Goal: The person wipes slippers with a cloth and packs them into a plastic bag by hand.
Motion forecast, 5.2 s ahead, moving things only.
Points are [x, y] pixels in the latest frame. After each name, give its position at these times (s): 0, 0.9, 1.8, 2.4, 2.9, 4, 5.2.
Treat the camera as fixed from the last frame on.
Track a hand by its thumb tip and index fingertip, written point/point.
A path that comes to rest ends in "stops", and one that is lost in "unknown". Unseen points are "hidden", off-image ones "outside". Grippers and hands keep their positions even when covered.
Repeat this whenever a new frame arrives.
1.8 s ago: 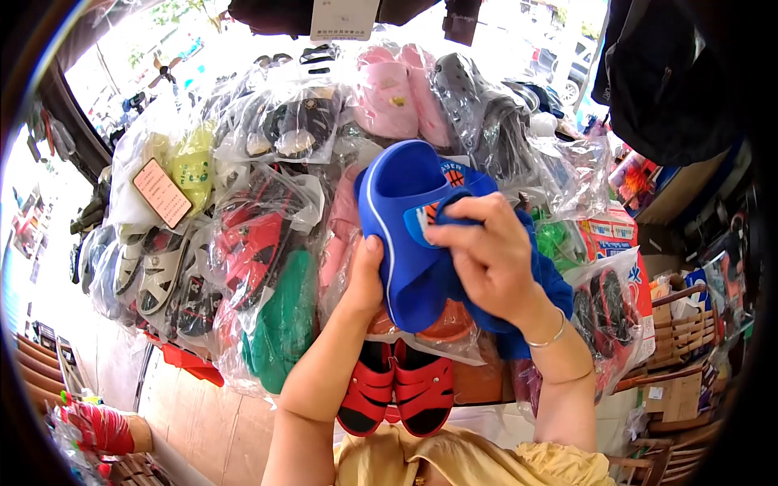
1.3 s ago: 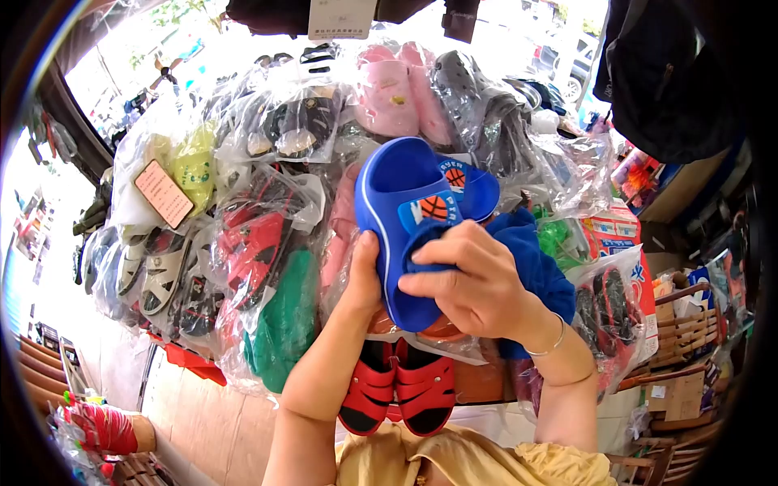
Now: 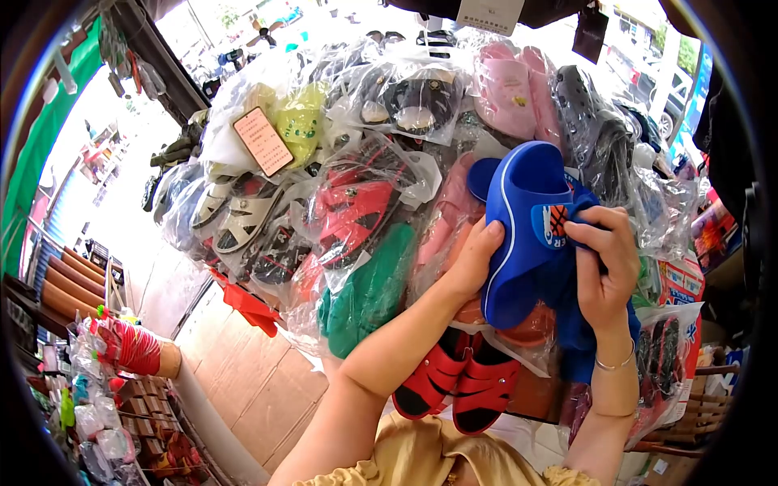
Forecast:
blue slipper with basketball logo: [525, 231] [512, 232] [505, 220] [507, 220] [516, 228] [506, 229] [501, 240]
blue cloth: [577, 304] [587, 317] [558, 289] [560, 288] [584, 312] [613, 294] [593, 301]
smartphone with lit screen: [263, 141] [263, 141] [273, 146] [277, 158] stops
left hand: [494, 220]/[530, 205] [254, 176]/[250, 169] [257, 170]/[262, 162] [249, 178]/[253, 172] [433, 142]/[434, 123] [504, 189]/[512, 174] [499, 189]/[513, 175]
right hand: [584, 238]/[572, 226] [549, 250]/[536, 232] [551, 245]/[534, 229] [551, 247]/[534, 228] [556, 240]/[544, 223] [514, 308]/[503, 307] [516, 316]/[509, 305]

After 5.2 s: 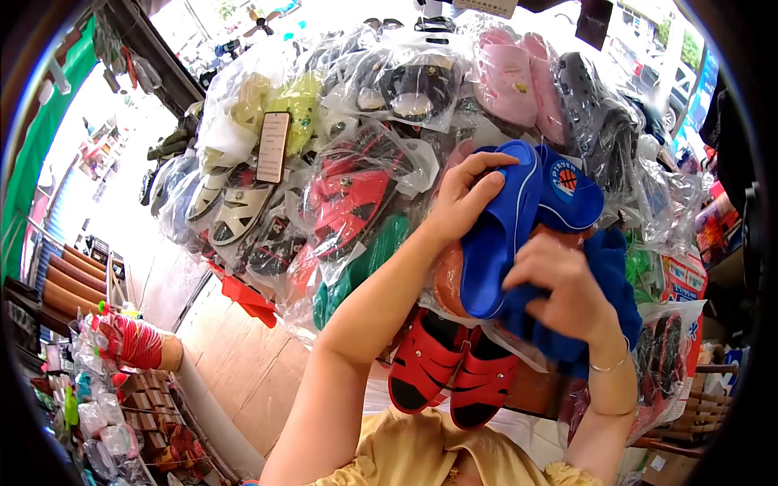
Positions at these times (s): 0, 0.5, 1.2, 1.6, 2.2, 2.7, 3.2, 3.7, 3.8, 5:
blue slipper with basketball logo: [501, 231] [500, 230] [499, 232] [500, 233] [500, 232] [500, 232] [497, 230] [486, 208] [488, 205] [510, 194]
blue cloth: [596, 298] [584, 306] [569, 307] [568, 302] [602, 288] [605, 286] [595, 303] [617, 286] [619, 285] [606, 305]
left hand: [499, 178]/[514, 164] [500, 175]/[512, 161] [504, 181]/[514, 167] [503, 183]/[515, 168] [501, 183]/[512, 166] [501, 181]/[512, 167] [497, 172]/[508, 161] [453, 143]/[466, 139] [450, 141]/[461, 139] [434, 148]/[454, 152]
right hand: [516, 312]/[508, 300] [551, 253]/[546, 234] [553, 244]/[549, 222] [555, 249]/[552, 228] [525, 290]/[514, 278] [521, 318]/[509, 304] [534, 284]/[527, 269] [539, 288]/[538, 269] [526, 281]/[522, 272] [536, 268]/[533, 263]

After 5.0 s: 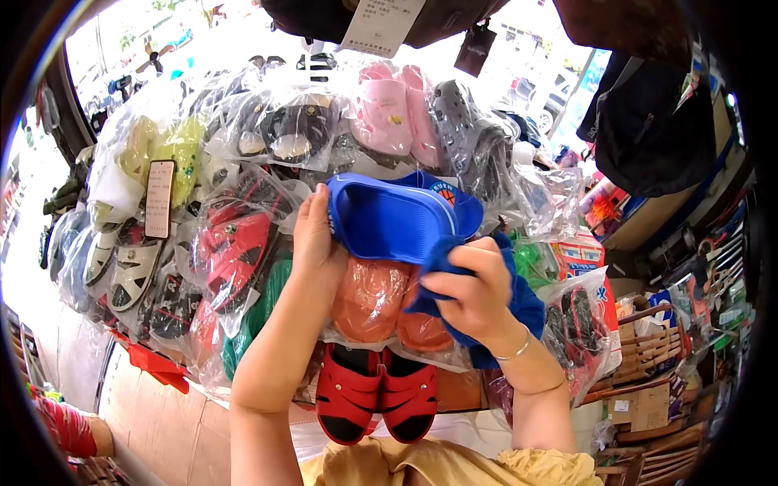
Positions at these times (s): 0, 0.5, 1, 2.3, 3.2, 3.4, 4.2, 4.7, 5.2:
blue slipper with basketball logo: [391, 221] [395, 211] [404, 210] [401, 209] [394, 207] [400, 209] [369, 225] [396, 278] [403, 279]
blue cloth: [504, 298] [472, 301] [487, 310] [487, 298] [487, 287] [478, 289] [488, 279] [508, 296] [489, 303]
left hand: [315, 187]/[334, 189] [372, 203]/[360, 190] [386, 216]/[374, 195] [381, 216]/[371, 191] [384, 217]/[372, 192] [385, 218]/[371, 193] [309, 183]/[310, 188] [386, 224]/[378, 231] [397, 253]/[395, 235]
right hand: [429, 283]/[426, 278] [454, 244]/[451, 223] [459, 249]/[443, 232] [467, 228]/[466, 211] [440, 248]/[426, 238] [477, 224]/[466, 211] [494, 234]/[479, 213] [453, 255]/[432, 245] [450, 231]/[433, 221]

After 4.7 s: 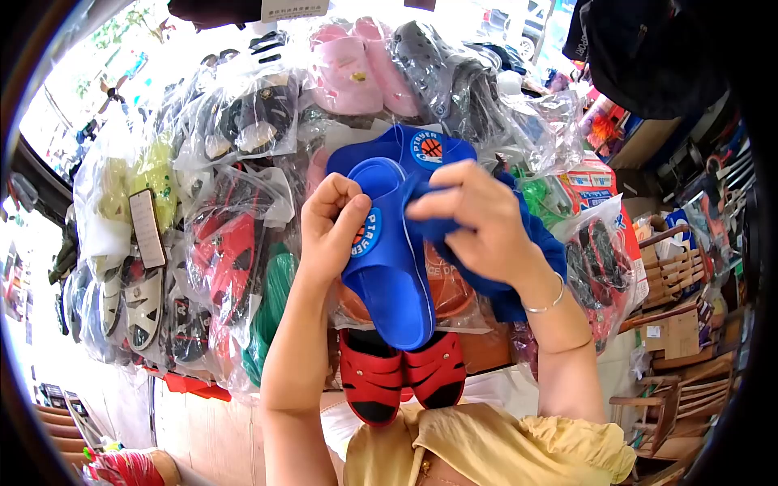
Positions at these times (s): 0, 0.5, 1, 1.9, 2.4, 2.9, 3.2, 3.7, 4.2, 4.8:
blue slipper with basketball logo: [389, 253] [397, 252] [412, 251] [390, 238] [393, 238] [390, 239] [389, 239] [385, 241] [390, 238] [385, 229]
blue cloth: [517, 255] [498, 261] [492, 248] [502, 278] [506, 278] [497, 266] [495, 266] [524, 242] [522, 232] [519, 229]
left hand: [365, 196]/[358, 206] [385, 224]/[377, 206] [398, 259]/[396, 172] [373, 231]/[369, 187] [380, 232]/[376, 187] [383, 233]/[376, 188] [379, 230]/[374, 189] [384, 232]/[378, 188] [382, 230]/[377, 187] [368, 220]/[362, 180]
right hand: [447, 216]/[418, 212] [440, 187]/[416, 181] [469, 166]/[450, 152] [461, 223]/[439, 207] [478, 234]/[452, 222] [457, 197]/[446, 175] [453, 217]/[438, 190] [446, 231]/[404, 215] [446, 281]/[412, 278] [451, 287]/[427, 288]

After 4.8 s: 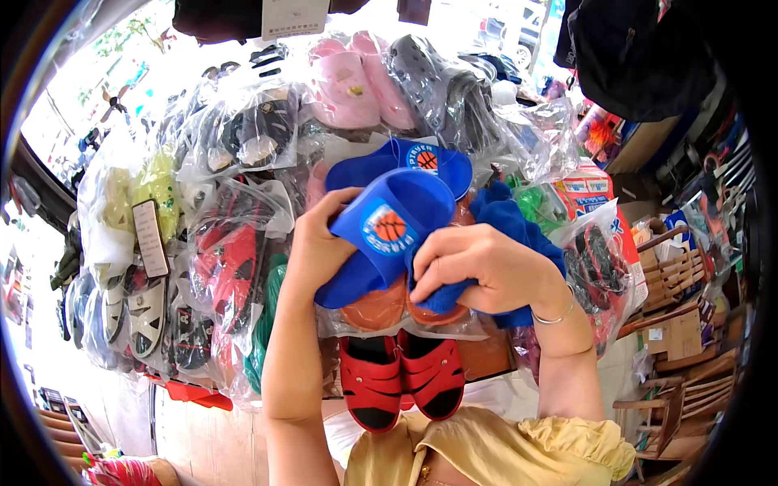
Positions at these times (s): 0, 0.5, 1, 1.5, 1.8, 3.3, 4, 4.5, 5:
blue slipper with basketball logo: [383, 239] [315, 184] [297, 192] [294, 181] [283, 181] [319, 178] [342, 185] [340, 184] [322, 191]
blue slipper with basketball logo: [399, 160] [399, 160] [381, 178] [420, 202] [403, 223] [426, 236] [435, 242] stops
blue cloth: [513, 237] [528, 249] stops
left hand: [366, 231]/[360, 193] [297, 190]/[298, 169] [239, 191]/[290, 165] [254, 195]/[281, 163] [257, 204]/[282, 170] [320, 226]/[324, 169] [342, 242]/[353, 179] [341, 237]/[354, 179] [339, 257]/[344, 187]
right hand: [446, 294]/[423, 296] [424, 199]/[419, 163] [431, 205]/[425, 154] [488, 250]/[509, 209] [455, 286]/[472, 243] [450, 306]/[445, 304] [446, 309]/[436, 309] [449, 305]/[437, 306] [492, 258]/[480, 199]

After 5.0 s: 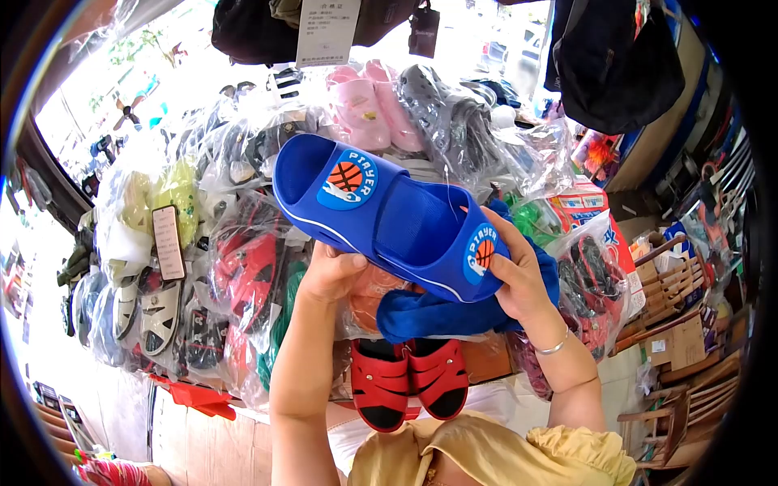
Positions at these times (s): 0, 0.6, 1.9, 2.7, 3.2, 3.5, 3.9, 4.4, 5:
blue slipper with basketball logo: [344, 200] [332, 218] [425, 229] [401, 233] [377, 276] [389, 248] [415, 195] [446, 173] [451, 168]
blue slipper with basketball logo: [440, 243] [427, 268] [515, 293] [493, 293] [476, 309] [464, 290] [477, 262] [485, 244] [487, 242]
clear plastic bag: [535, 156] [535, 156] [400, 114] [223, 149] [279, 148] [320, 167] [405, 182] [417, 193] [427, 199]
left hand: [358, 256]/[361, 199] [267, 220]/[316, 173] [279, 109]/[285, 96] [238, 214]/[237, 191] [282, 177]/[268, 175] [378, 229]/[381, 217] [471, 294]/[490, 276] [511, 316]/[534, 296] [524, 340]/[546, 320]
right hand: [489, 257]/[479, 209] [457, 308]/[468, 221] [571, 296]/[497, 242] [558, 295]/[488, 248] [532, 297]/[469, 267] [514, 289]/[465, 252] [518, 269]/[480, 232] [528, 263]/[497, 218] [529, 258]/[501, 216]

